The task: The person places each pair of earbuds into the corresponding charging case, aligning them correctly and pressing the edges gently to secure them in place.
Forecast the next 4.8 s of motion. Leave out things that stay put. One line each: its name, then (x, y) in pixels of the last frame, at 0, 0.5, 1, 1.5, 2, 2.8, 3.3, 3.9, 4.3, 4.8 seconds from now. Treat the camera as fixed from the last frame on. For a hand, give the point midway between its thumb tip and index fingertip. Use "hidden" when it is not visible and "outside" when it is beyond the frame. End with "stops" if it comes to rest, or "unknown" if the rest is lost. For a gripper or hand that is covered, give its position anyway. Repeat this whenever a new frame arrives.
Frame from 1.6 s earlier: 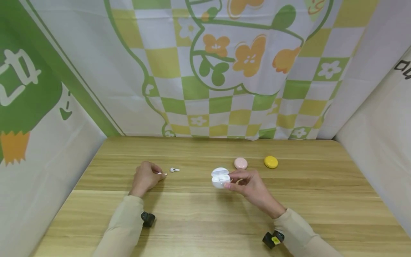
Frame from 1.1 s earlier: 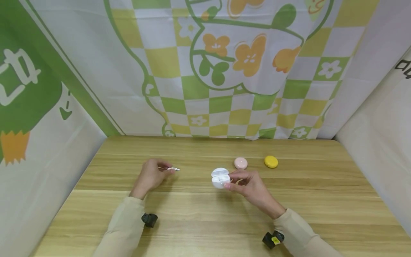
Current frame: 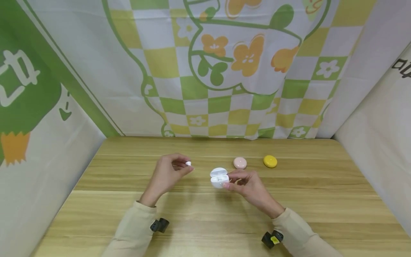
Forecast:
white earbud: (189, 163) (197, 165) (206, 168) (213, 171) (215, 173) (216, 176) stops
left hand: (187, 164) (195, 164) (204, 168) (211, 172) (212, 173) (206, 165) (185, 157) (172, 161) (169, 164) (171, 168)

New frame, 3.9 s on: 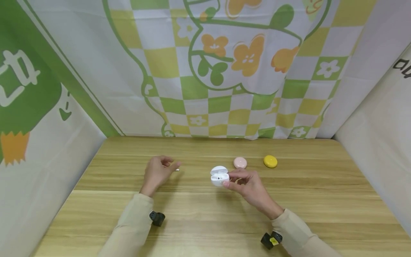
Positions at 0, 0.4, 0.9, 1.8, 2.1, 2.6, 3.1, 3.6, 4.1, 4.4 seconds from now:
white earbud: (177, 170) (177, 170) (172, 168) (175, 168) (176, 168) (181, 166) (188, 161) (200, 160) (213, 166) (218, 171)
left hand: (172, 161) (170, 164) (171, 168) (172, 168) (174, 168) (178, 165) (186, 161) (199, 160) (212, 168) (216, 172)

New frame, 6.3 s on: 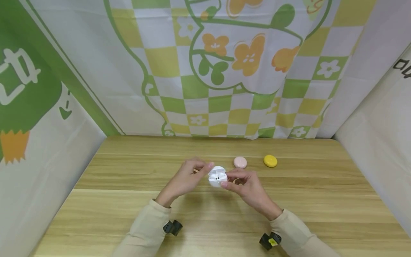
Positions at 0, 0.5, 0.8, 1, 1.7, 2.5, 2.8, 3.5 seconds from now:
left hand: (208, 168) (210, 170) (212, 171) (212, 171) (211, 173) (210, 175) (200, 166) (189, 163)
right hand: (215, 180) (216, 177) (216, 176) (217, 175) (215, 176) (210, 180) (206, 177) (202, 178)

